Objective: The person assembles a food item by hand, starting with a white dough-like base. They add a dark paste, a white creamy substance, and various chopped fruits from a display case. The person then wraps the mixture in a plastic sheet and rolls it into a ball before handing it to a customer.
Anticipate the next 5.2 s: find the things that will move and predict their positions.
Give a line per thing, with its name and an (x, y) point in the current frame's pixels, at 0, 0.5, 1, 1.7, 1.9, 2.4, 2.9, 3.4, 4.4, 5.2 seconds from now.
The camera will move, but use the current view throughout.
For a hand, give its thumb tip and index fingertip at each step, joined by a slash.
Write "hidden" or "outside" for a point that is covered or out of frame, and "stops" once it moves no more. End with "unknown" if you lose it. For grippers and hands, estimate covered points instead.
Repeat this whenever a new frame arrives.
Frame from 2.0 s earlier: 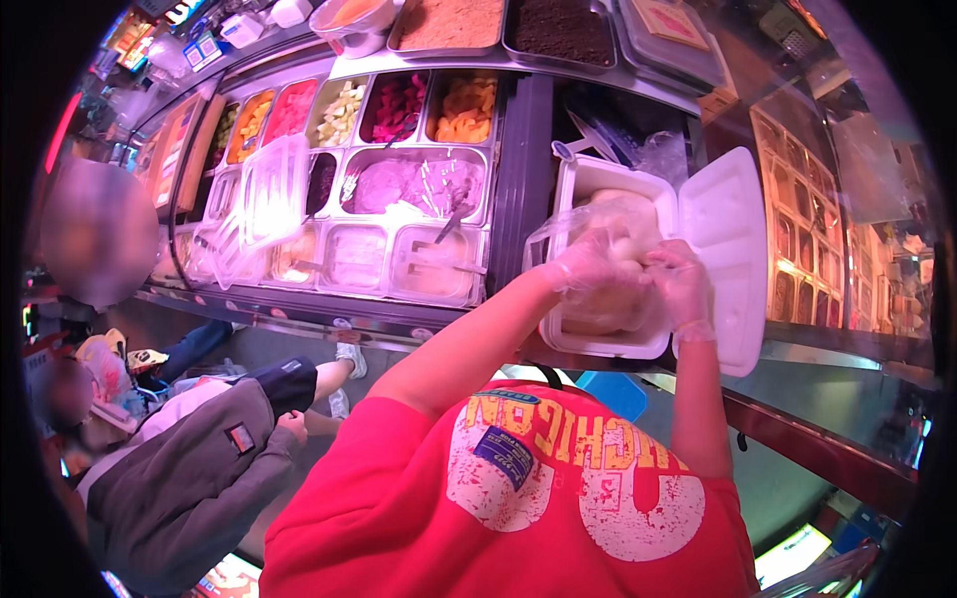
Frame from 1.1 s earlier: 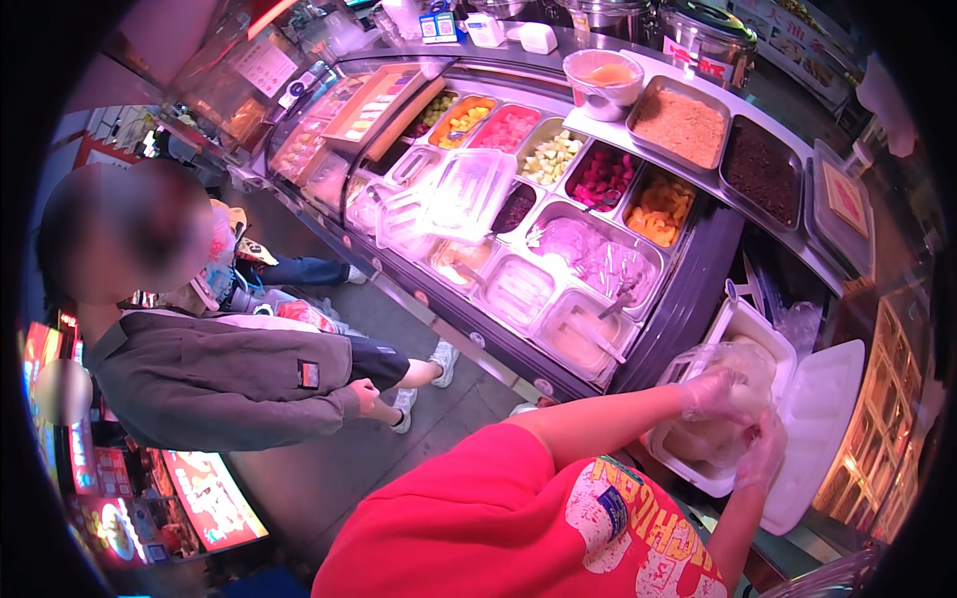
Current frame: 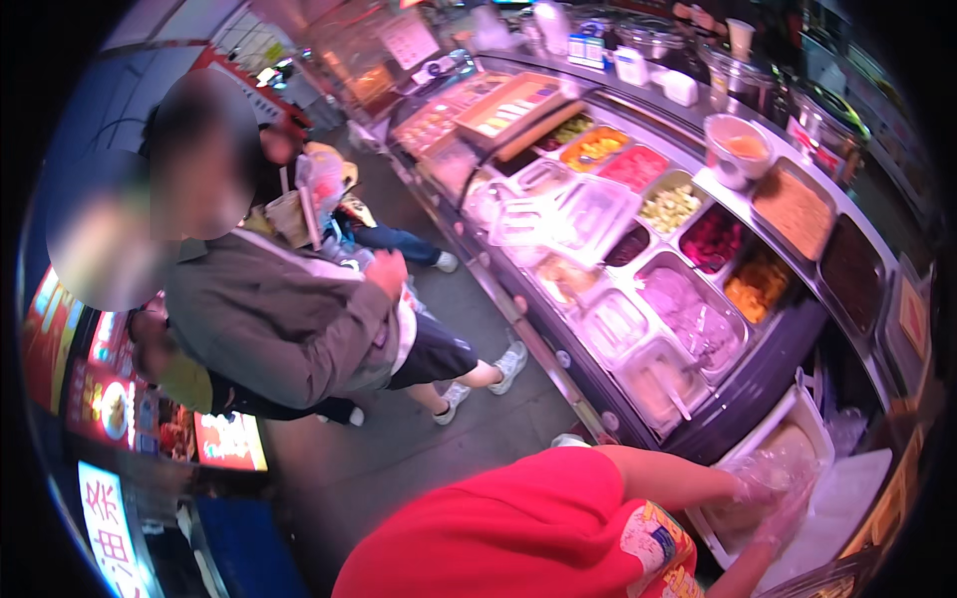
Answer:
white dough piece: (787, 478) (782, 481) (799, 485) (798, 505) (773, 456) (628, 265) (590, 224) (570, 223) (688, 415) (641, 388)
white foam box lid: (831, 511) (831, 511) (831, 511) (831, 511) (831, 511) (831, 511) (831, 511) (831, 511) (831, 511) (797, 473)
clear plastic dough liner: (773, 453) (769, 452) (776, 451) (784, 441) (761, 469) (761, 469) (761, 469) (761, 469) (761, 469) hidden
left hand: (781, 487)/(785, 486) (779, 489)/(784, 487) (772, 510)/(781, 505) (777, 491)/(783, 479) (746, 431)/(754, 424) (628, 256)/(650, 255) (596, 224)/(608, 223) (573, 220)/(572, 217) (691, 408)/(702, 398) (634, 401)/(651, 370)
right hand: (803, 478)/(807, 462) (775, 470)/(787, 459) (794, 475)/(812, 459) (809, 504)/(832, 464) (773, 444)/(797, 411) (637, 267)/(632, 235) (593, 201)/(599, 194) (585, 205)/(591, 203) (734, 392)/(706, 408) (756, 455)/(767, 427)

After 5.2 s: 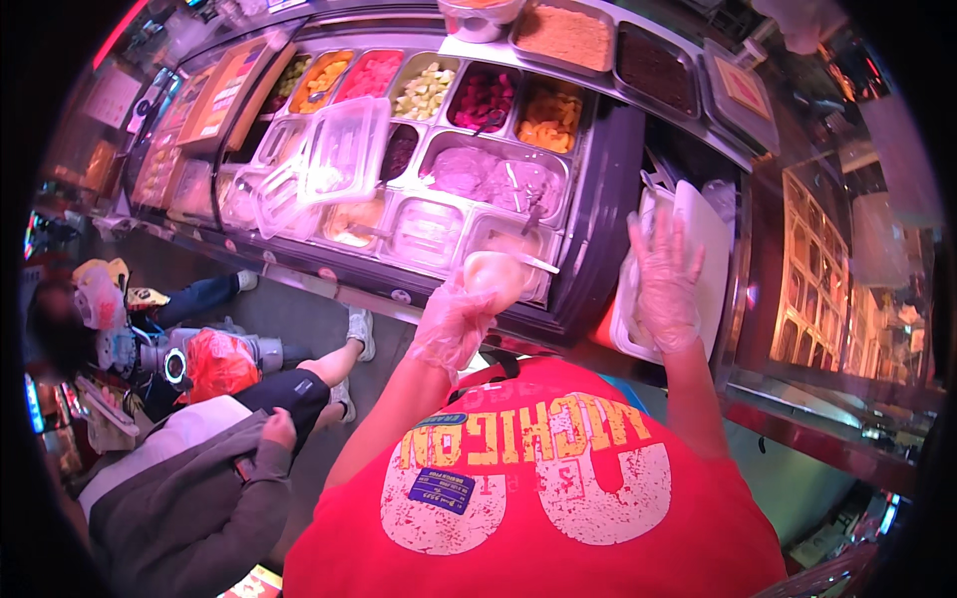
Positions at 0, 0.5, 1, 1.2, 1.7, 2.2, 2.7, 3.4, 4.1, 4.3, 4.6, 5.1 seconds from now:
white dough piece: (495, 278) (444, 235) (438, 221) (460, 222) (457, 232) (454, 241) (447, 265) (473, 234) (251, 117) (229, 110) (237, 89) (229, 42)
white foam box lid: (703, 266) (682, 258) stops
metal spatula with purple paste: (532, 217) (532, 217) (532, 217) (532, 217) (532, 217) (532, 205) (553, 200) (560, 196) hidden hidden hidden hidden
left hand: (497, 295)/(492, 254) (444, 242)/(445, 224) (413, 222)/(435, 207) (454, 241)/(456, 218) (465, 252)/(469, 213) (422, 228)/(444, 224) (422, 252)/(444, 246) (426, 218)/(471, 216) (202, 123)/(248, 102) (186, 115)/(225, 93) (192, 96)/(235, 74) (185, 58)/(225, 34)
right hand: (650, 270)/(645, 241) (447, 231)/(445, 219) (443, 185)/(441, 193) (467, 171)/(455, 192) (465, 247)/(438, 216) (526, 216)/(540, 207) (574, 194)/(576, 198) (572, 199)/(576, 200) (609, 219)/(623, 215) (611, 224)/(620, 222) (600, 220)/(608, 221) (587, 209)/(596, 211)

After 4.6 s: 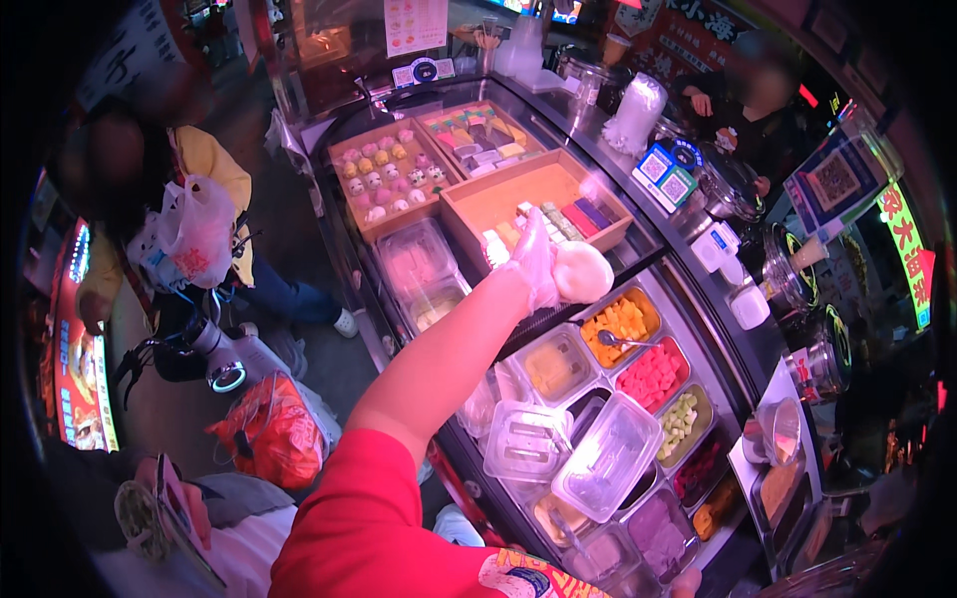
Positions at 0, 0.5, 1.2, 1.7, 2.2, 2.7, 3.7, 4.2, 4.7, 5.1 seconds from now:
white dough piece: (582, 274) (598, 176) (603, 176) (534, 191) (661, 488) (648, 584) (701, 574) (687, 558) (643, 580) (634, 580)
metal spatula with purple paste: hidden hidden hidden hidden hidden (649, 564) (688, 588) outside (661, 557) (648, 554)
left hand: (532, 203)/(589, 243) (547, 122)/(597, 154) (549, 129)/(598, 159) (469, 178)/(519, 184) (668, 442)/(675, 459) (642, 594)/(652, 572) (707, 534)/(711, 560) (688, 527)/(695, 540) (649, 552)/(653, 561) (643, 549)/(645, 561)
right hand: (675, 570)/(678, 570) (676, 562)/(678, 564) (676, 568)/(677, 571) (680, 568)/(682, 571) (680, 563)/(678, 564) (645, 569)/(651, 579) outside outside (665, 566)/(660, 567) (650, 559)/(652, 554)

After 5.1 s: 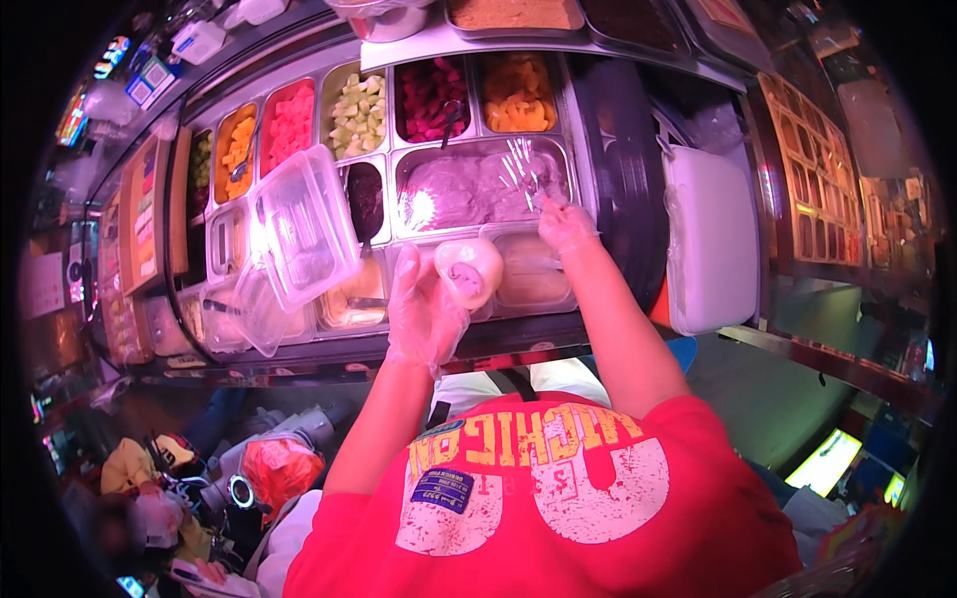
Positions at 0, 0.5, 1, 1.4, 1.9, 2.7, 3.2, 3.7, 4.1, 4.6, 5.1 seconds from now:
white dough piece: (470, 272) (495, 243) (501, 181) (540, 175) (515, 204) (485, 203) (465, 204) (499, 247) (487, 249) (469, 230) (459, 229)
metal spatula with purple paste: (541, 200) (541, 198) (573, 190) (590, 198) (592, 225) (546, 229) (556, 231) (545, 229) (538, 217) (568, 234) (581, 187)
left hand: (406, 247)/(459, 240) (438, 216)/(486, 217) (455, 154)/(499, 155) (468, 132)/(540, 140) (444, 182)/(506, 175) (388, 203)/(468, 173) (376, 210)/(456, 173) (401, 198)/(501, 200) (400, 202)/(487, 205) (382, 213)/(460, 196) (374, 221)/(439, 196)
right hand: (551, 203)/(548, 195) (549, 205)/(538, 196) (590, 216)/(573, 212) (607, 235)/(601, 212) (645, 270)/(626, 234) (604, 274)/(575, 244) (620, 278)/(589, 255) (625, 243)/(595, 228) (612, 239)/(588, 221) (623, 267)/(604, 251) (591, 207)/(585, 198)

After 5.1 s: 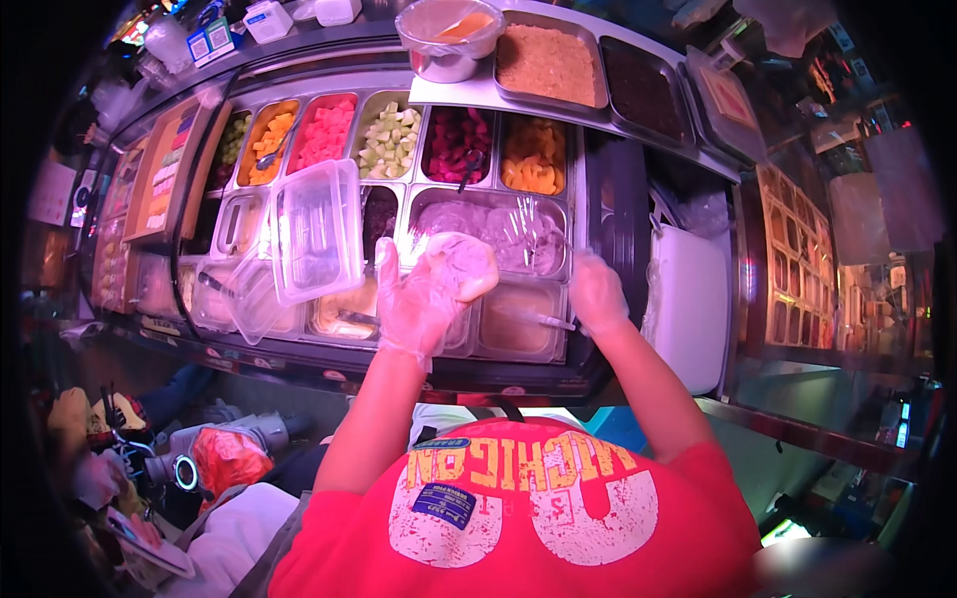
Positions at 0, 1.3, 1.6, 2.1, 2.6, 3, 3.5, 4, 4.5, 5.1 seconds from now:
white dough piece: (462, 266) (524, 243) (504, 240) (465, 226) (465, 267) (455, 273) (506, 231) (573, 231) (522, 229) (489, 264)
metal spatula with purple paste: (574, 251) (577, 269) (558, 281) (606, 258) (598, 265) (592, 270) (587, 275) (595, 270) (603, 284) (587, 249)
left hand: (389, 241)/(451, 232) (474, 205)/(517, 214) (448, 206)/(498, 215) (391, 212)/(454, 203) (404, 243)/(453, 237) (408, 249)/(444, 246) (463, 205)/(497, 212) (497, 182)/(569, 212) (440, 198)/(518, 198) (425, 238)/(477, 231)
right hand: (580, 270)/(576, 261) (595, 317)/(596, 288) (590, 333)/(582, 305) (610, 323)/(616, 301) (553, 258)/(555, 256) (568, 266)/(570, 267) (600, 302)/(596, 300) (618, 327)/(612, 292) (633, 342)/(624, 309) (606, 311)/(603, 278)

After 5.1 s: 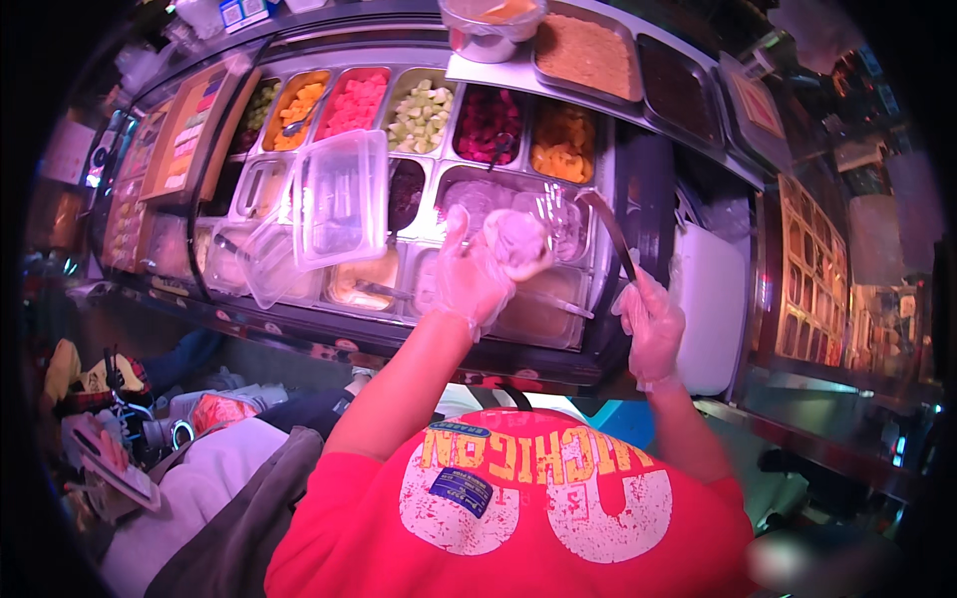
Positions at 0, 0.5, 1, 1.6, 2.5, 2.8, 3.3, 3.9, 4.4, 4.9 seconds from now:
white dough piece: (516, 242) (383, 297) (316, 264) (306, 244) (379, 263) (398, 203) (393, 179) (323, 250) (324, 234) (358, 197)
metal spatula with purple paste: (615, 236) (565, 237) hidden hidden hidden hidden hidden hidden hidden hidden
metal spatula with dark filling: hidden hidden hidden (420, 200) (421, 190) (452, 155) (443, 201) (417, 200) (431, 183) (455, 156)
left hand: (454, 211)/(507, 209) (314, 283)/(370, 264) (253, 262)/(303, 238) (249, 249)/(295, 223) (322, 252)/(372, 234) (362, 196)/(394, 182) (418, 172)/(399, 162) (307, 235)/(315, 230) (311, 227)/(314, 212) (346, 189)/(350, 175)
right hand: (628, 300)/(628, 266) (569, 241)/(574, 241) (426, 222)/(434, 223) (446, 192)/(451, 191) (450, 169)/(453, 173) (482, 161)/(476, 166) (472, 224)/(464, 229) (436, 199)/(438, 201) (430, 204)/(433, 206) (494, 159)/(495, 162)

